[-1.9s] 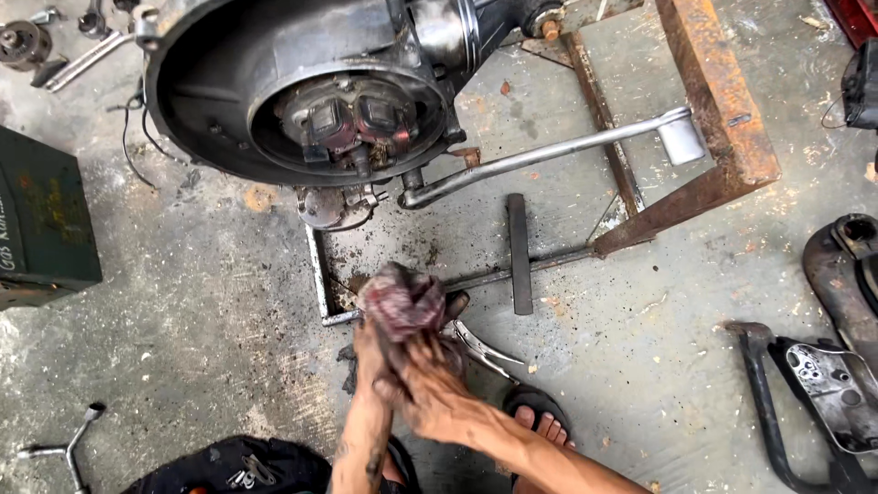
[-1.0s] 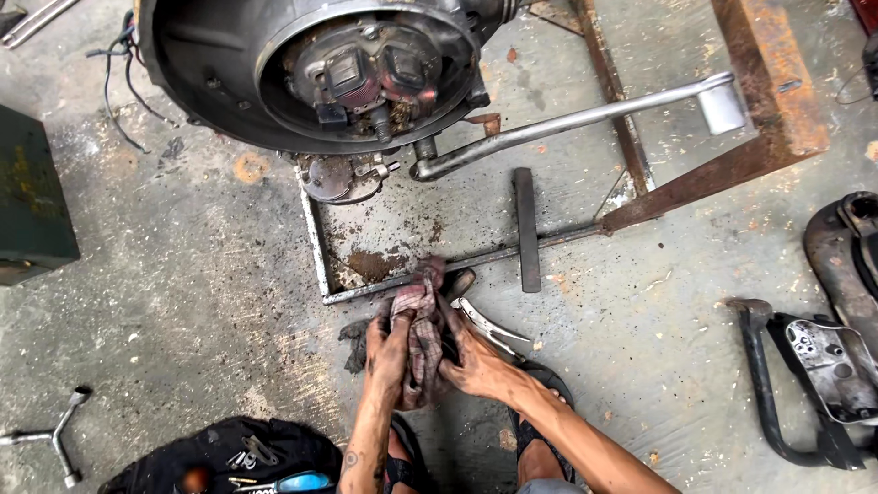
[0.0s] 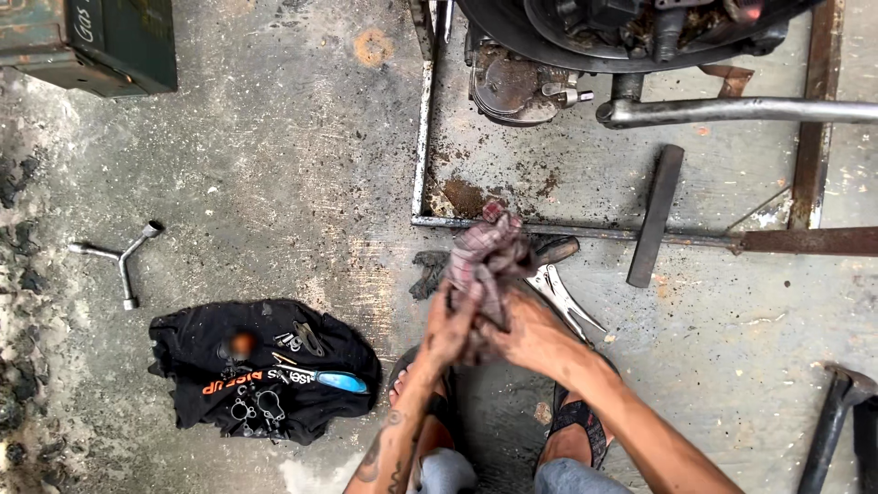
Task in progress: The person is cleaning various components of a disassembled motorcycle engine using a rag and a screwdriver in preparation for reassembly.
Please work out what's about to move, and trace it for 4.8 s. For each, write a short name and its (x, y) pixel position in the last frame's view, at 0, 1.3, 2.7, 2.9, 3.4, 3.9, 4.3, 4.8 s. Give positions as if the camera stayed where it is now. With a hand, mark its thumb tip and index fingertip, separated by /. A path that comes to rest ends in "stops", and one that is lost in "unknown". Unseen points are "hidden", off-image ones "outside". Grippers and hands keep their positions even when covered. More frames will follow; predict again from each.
red plaid rag: (486, 268) (445, 248) (481, 235) (477, 278) (480, 275) (557, 265) (536, 267) (435, 301)
left hand: (448, 259)/(445, 256) (397, 205)/(443, 175) (458, 200)/(483, 184) (443, 218)/(505, 205) (475, 249)/(497, 236) (429, 208)/(396, 202) (522, 255)/(520, 229) (519, 261)/(506, 230)
right hand: (472, 324)/(484, 319) (451, 289)/(463, 230) (475, 285)/(478, 236) (494, 284)/(490, 242) (483, 285)/(499, 252) (572, 235)/(590, 222) (535, 270)/(553, 250) (548, 247)/(554, 226)

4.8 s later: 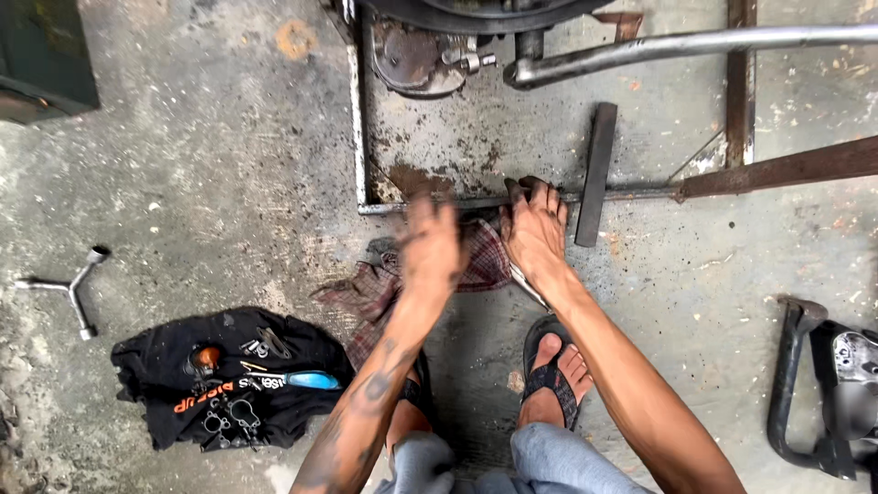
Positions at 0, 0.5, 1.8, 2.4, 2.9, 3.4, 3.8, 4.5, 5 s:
red plaid rag: (391, 281) (391, 281) (391, 281) (334, 312) (319, 329) (319, 329) (319, 329) (328, 334) (354, 353)
black-handled screwdriver: (507, 221) (507, 221) (507, 221) (507, 221) (507, 221) (507, 221) (465, 269) (465, 253) (415, 272)
silver locking pliers: (525, 284) (525, 284) (525, 284) (492, 285) (460, 295) (464, 295) (475, 298) stops
left hand: (466, 235)/(452, 206) (471, 208)/(475, 194) (473, 263)/(467, 234) (385, 306)/(374, 294) (400, 309)/(393, 279) (398, 304)/(393, 277) (402, 274)/(406, 274) (355, 294)/(317, 281) (326, 317)/(316, 337)
right hand: (497, 217)/(502, 196) (510, 211)/(511, 192) (504, 253)/(506, 230) (497, 309)/(514, 277) (476, 301)/(476, 283) (479, 317)/(484, 287) (471, 290)/(478, 259) (469, 282)/(481, 265) (431, 287)/(437, 267)

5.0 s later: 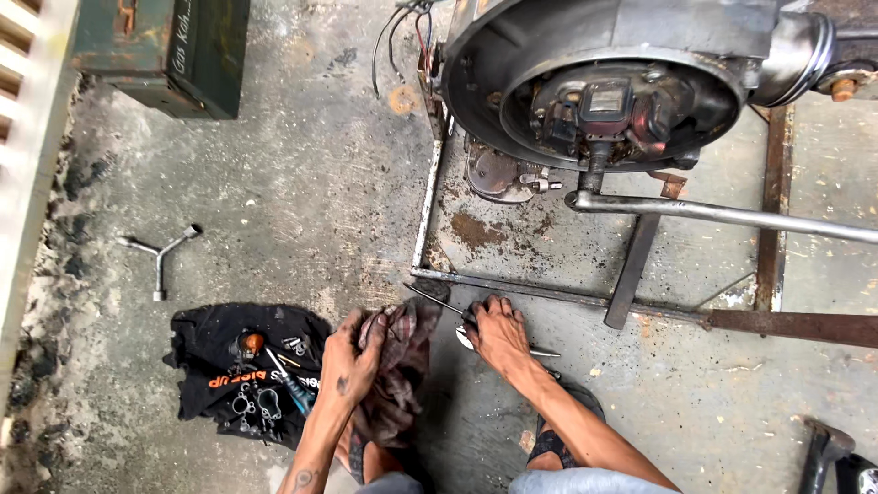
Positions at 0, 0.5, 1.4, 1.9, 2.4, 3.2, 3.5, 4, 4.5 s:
red plaid rag: (394, 364) (435, 315) (421, 369) (457, 399) (374, 373) (343, 366) stops
black-handled screwdriver: (456, 310) (481, 313) (481, 313) (481, 313) (481, 313) (481, 313) (481, 313) (466, 303) (431, 299)
left hand: (383, 322)/(369, 338) (434, 304)/(436, 278) (419, 333)/(424, 324) (468, 374)/(465, 361) (384, 340)/(369, 326) (436, 327)/(428, 297) (426, 340)/(421, 313) (428, 322)/(428, 300) (476, 242)/(488, 238)
right hand: (468, 327)/(476, 311) (417, 335)/(415, 304) (441, 351)/(453, 339) (467, 367)/(474, 353) (477, 347)/(478, 336) (471, 362)/(475, 341) (470, 352)/(477, 332) (474, 340)/(480, 307) (488, 331)/(496, 301)

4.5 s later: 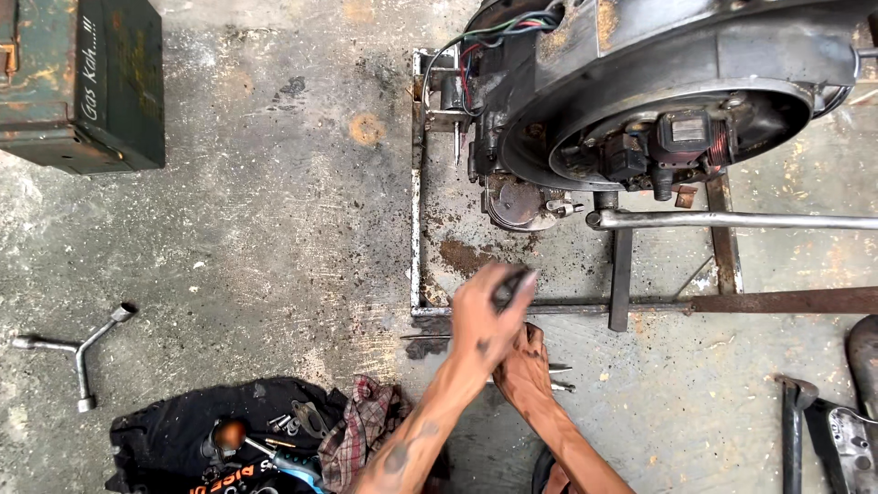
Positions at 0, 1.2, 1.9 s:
left hand: (525, 279)/(523, 270) (590, 198)/(565, 145) (595, 194)/(568, 140)

